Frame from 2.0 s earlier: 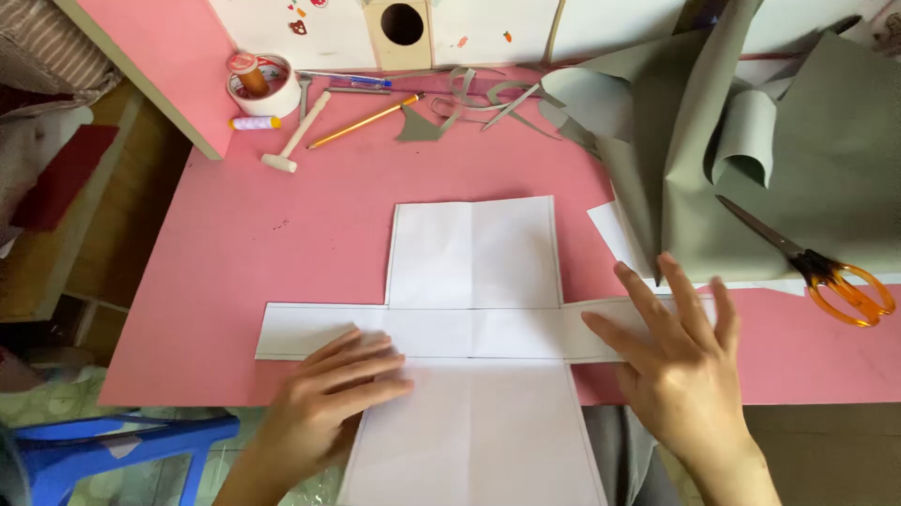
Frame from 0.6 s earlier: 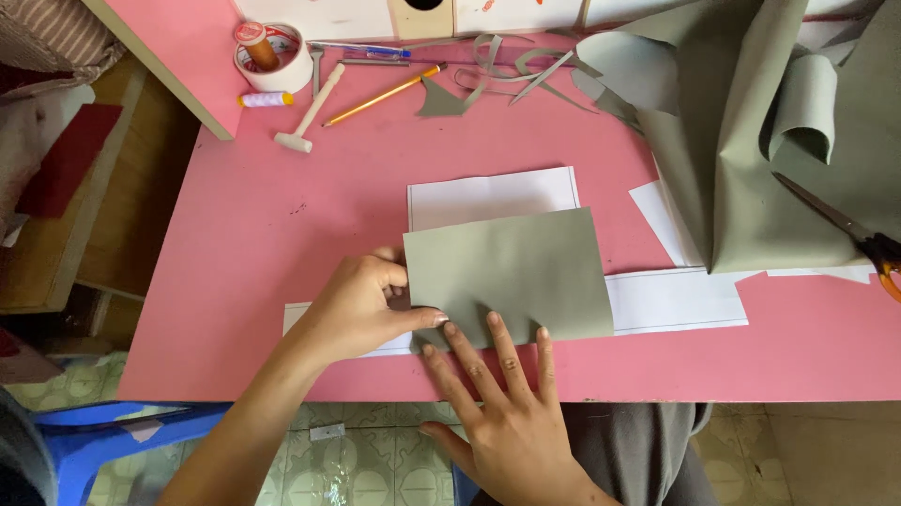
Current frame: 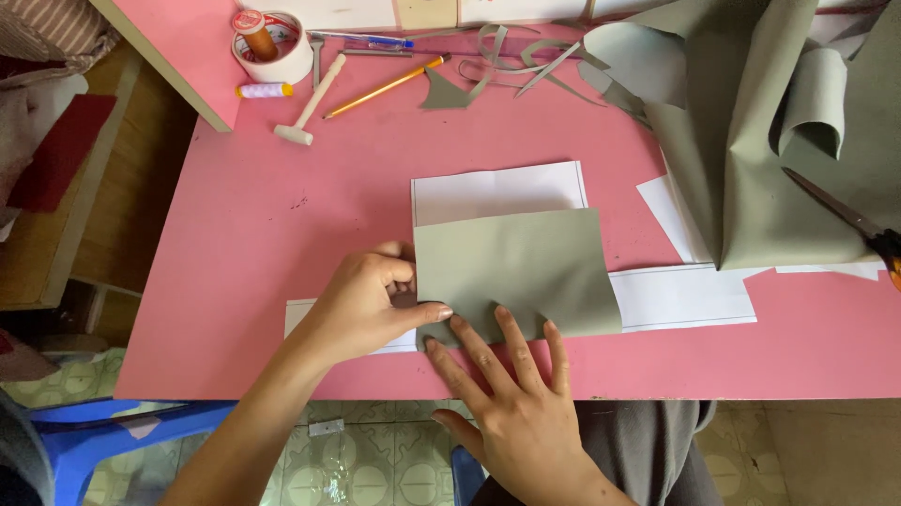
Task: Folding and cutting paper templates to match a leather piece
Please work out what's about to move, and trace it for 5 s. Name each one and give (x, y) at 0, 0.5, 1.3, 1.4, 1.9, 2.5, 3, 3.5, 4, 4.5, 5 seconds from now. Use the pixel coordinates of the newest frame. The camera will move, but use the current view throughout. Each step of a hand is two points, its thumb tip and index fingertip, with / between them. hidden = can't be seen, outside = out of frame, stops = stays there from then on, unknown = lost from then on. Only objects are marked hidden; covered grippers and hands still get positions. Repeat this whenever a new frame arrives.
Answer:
left hand: (443, 311)/(439, 297) (446, 313)/(442, 300) (447, 312)/(443, 300) (446, 312)/(438, 303) (446, 313)/(433, 306) (446, 313)/(436, 301) (443, 312)/(443, 295) (443, 312)/(438, 301) (448, 294)/(401, 213) (563, 340)/(573, 245) (460, 359)/(471, 236)
right hand: (435, 401)/(429, 342) (461, 404)/(440, 337) (408, 439)/(424, 383) (404, 440)/(417, 396) (397, 449)/(431, 401) (408, 437)/(469, 380) (465, 400)/(537, 335) (553, 384)/(639, 343) (552, 402)/(594, 340) (522, 409)/(592, 336) (529, 407)/(592, 335)

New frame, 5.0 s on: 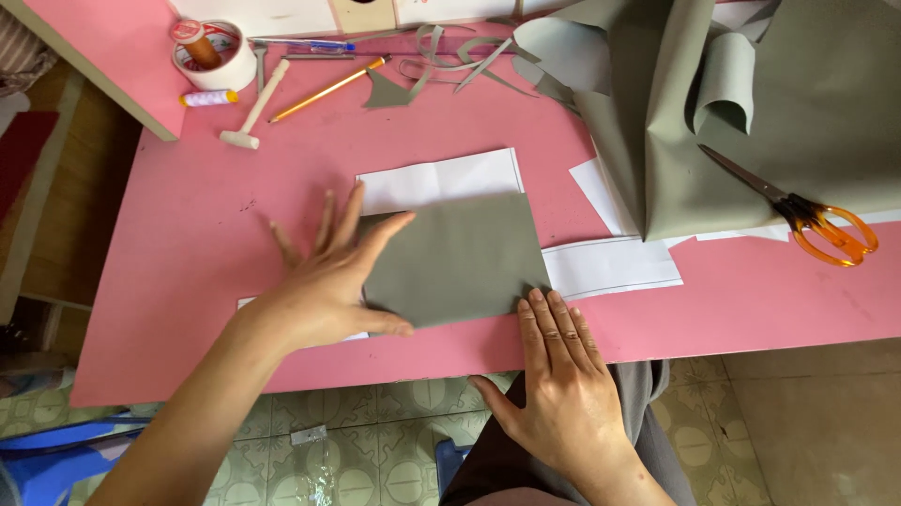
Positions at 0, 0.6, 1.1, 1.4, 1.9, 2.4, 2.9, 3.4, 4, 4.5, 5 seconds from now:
cross-shaped white paper template backed with green leather: (450, 274) (451, 280) (339, 238) (445, 318) (472, 320) (505, 264) (508, 256) (507, 283) (509, 253) (513, 259) (511, 264)
left hand: (406, 337)/(411, 220) (401, 290)/(384, 196) (226, 279)/(184, 273) (527, 392)/(465, 345) (431, 278)/(432, 243) (457, 364)/(442, 301) (427, 389)/(485, 356) (457, 375)/(476, 371) (513, 227)/(495, 186) (533, 232)/(540, 194) (521, 356)/(535, 287)
right hand: (474, 375)/(525, 302) (485, 390)/(524, 314) (534, 382)/(552, 326) (622, 424)/(582, 269) (548, 360)/(554, 317) (673, 209)/(727, 156) (659, 314)/(650, 291) (641, 310)/(627, 289) (589, 361)/(606, 317) (461, 396)/(530, 312) (469, 378)/(533, 315)

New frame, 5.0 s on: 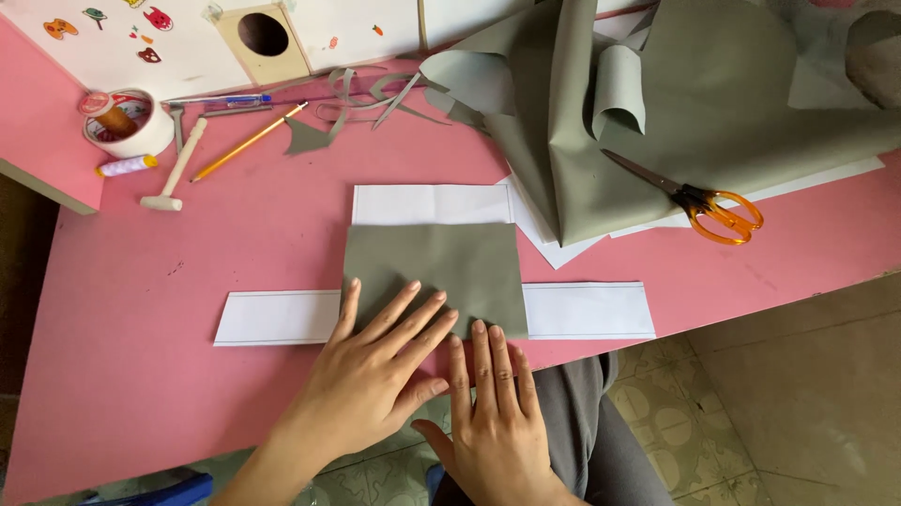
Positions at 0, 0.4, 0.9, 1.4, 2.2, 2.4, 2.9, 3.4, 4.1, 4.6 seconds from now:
cross-shaped white paper template backed with green leather: (434, 292) (435, 292) (429, 293) (432, 294) (433, 297) (432, 292) (427, 298) (430, 296) (431, 297) (442, 314)
left hand: (448, 383)/(453, 314) (446, 394)/(455, 317) (264, 307)/(265, 254) (353, 327)/(337, 303) (373, 344)/(360, 308) (361, 344)/(353, 308) (342, 346)/(340, 319) (520, 411)/(496, 323) (367, 352)/(340, 299) (376, 360)/(393, 346)
right hand: (409, 410)/(456, 340) (406, 411)/(450, 334) (420, 386)/(436, 331) (419, 400)/(412, 329) (411, 395)/(391, 334) (412, 404)/(428, 330) (470, 397)/(505, 341) (498, 394)/(510, 342) (504, 413)/(546, 333) (588, 370)/(680, 275)

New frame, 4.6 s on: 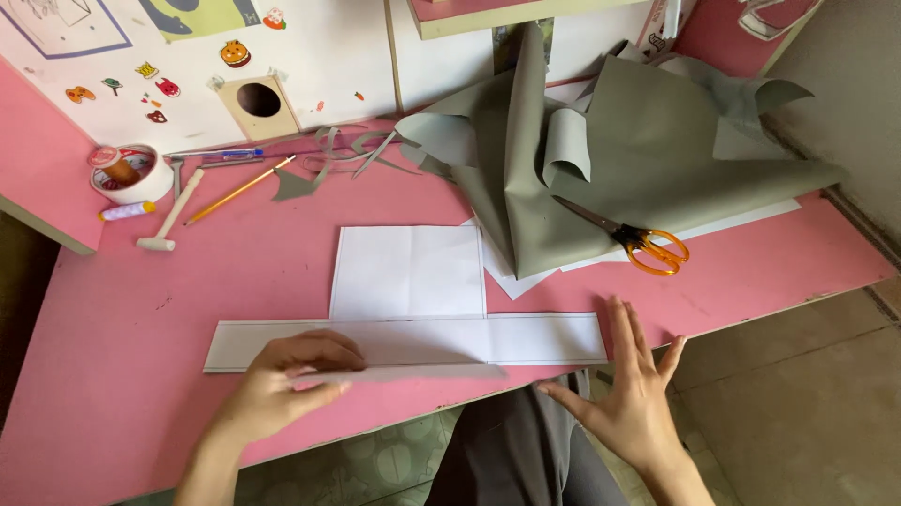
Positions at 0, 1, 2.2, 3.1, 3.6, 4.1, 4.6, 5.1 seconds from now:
cross-shaped white paper template backed with green leather: (408, 340) (410, 339) (390, 346) (391, 343) (384, 341) (388, 344) (382, 344) (384, 350)
left hand: (346, 384)/(362, 371) (345, 387)/(368, 376) (340, 324)/(372, 317) (359, 317)/(316, 332) (357, 331)/(372, 314) (351, 327)/(377, 307) (348, 320)/(381, 308) (352, 328)/(376, 294)
right hand: (542, 391)/(615, 301) (525, 450)/(529, 280) (421, 364)/(454, 284) (428, 384)/(435, 393) (419, 371)/(455, 297) outside/(465, 415) unknown

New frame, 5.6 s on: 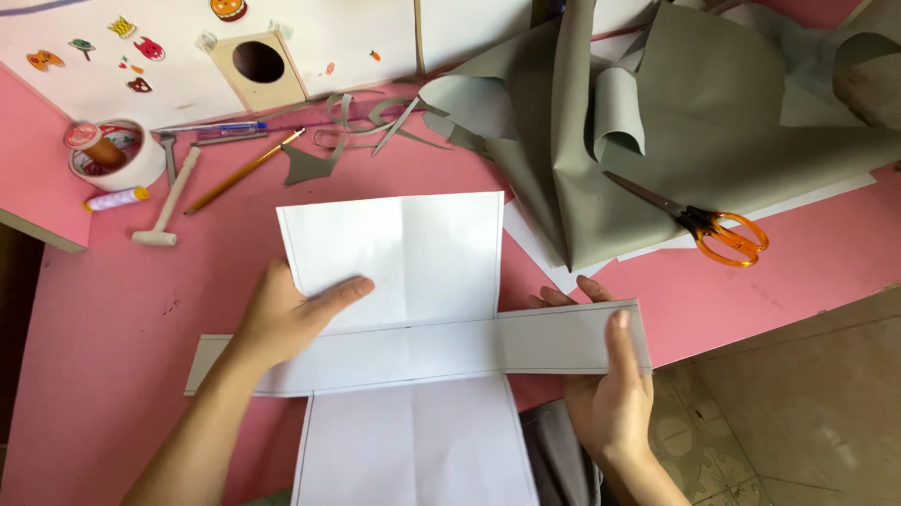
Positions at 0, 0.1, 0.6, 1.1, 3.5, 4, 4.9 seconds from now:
cross-shaped white paper template backed with green leather: (408, 353) (409, 352) (382, 335) (413, 274) (413, 274) (413, 274) (414, 261)
left hand: (368, 283)/(357, 284) (369, 276)/(355, 280) (361, 242)/(310, 257) (429, 192)/(365, 88) (295, 155)/(319, 150) (317, 158)/(337, 154) (562, 432)/(549, 327)
right hand: (630, 314)/(580, 282) (631, 311)/(587, 285) (575, 387)/(558, 378) (561, 379)/(596, 353) unknown

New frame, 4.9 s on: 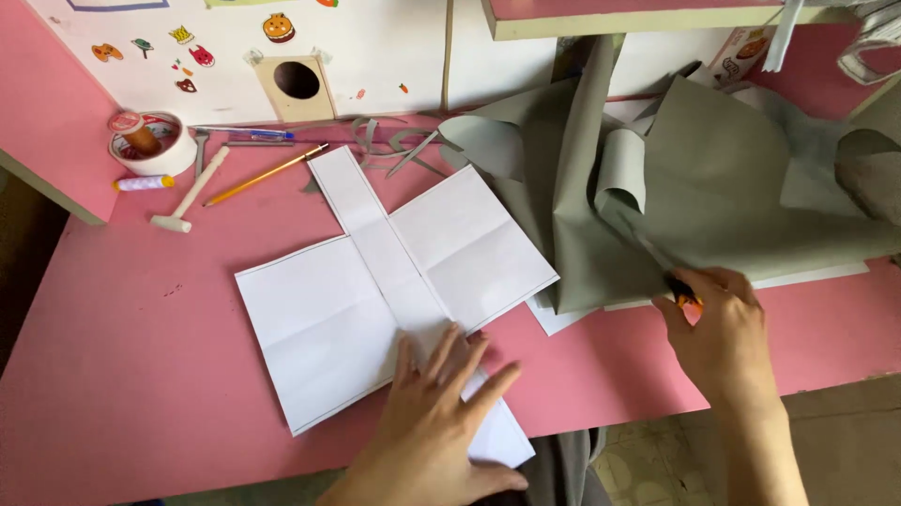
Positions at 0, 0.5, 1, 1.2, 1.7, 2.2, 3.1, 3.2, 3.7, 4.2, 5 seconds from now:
cross-shaped white paper template backed with green leather: (403, 281) (408, 293) (408, 291) (415, 338) (410, 370) (420, 381) (423, 383) stops
orange-handled scissors: (673, 281) (686, 289) (670, 332) (644, 469) outside outside outside stops
left hand: (514, 471)/(514, 364) outside/(402, 496) (425, 472)/outside outside outside outside outside outside outside outside outside
right hand: (666, 296)/(670, 274) (673, 330)/(691, 281) (705, 369)/(669, 342) outside/(632, 455) outside outside outside outside outside outside outside

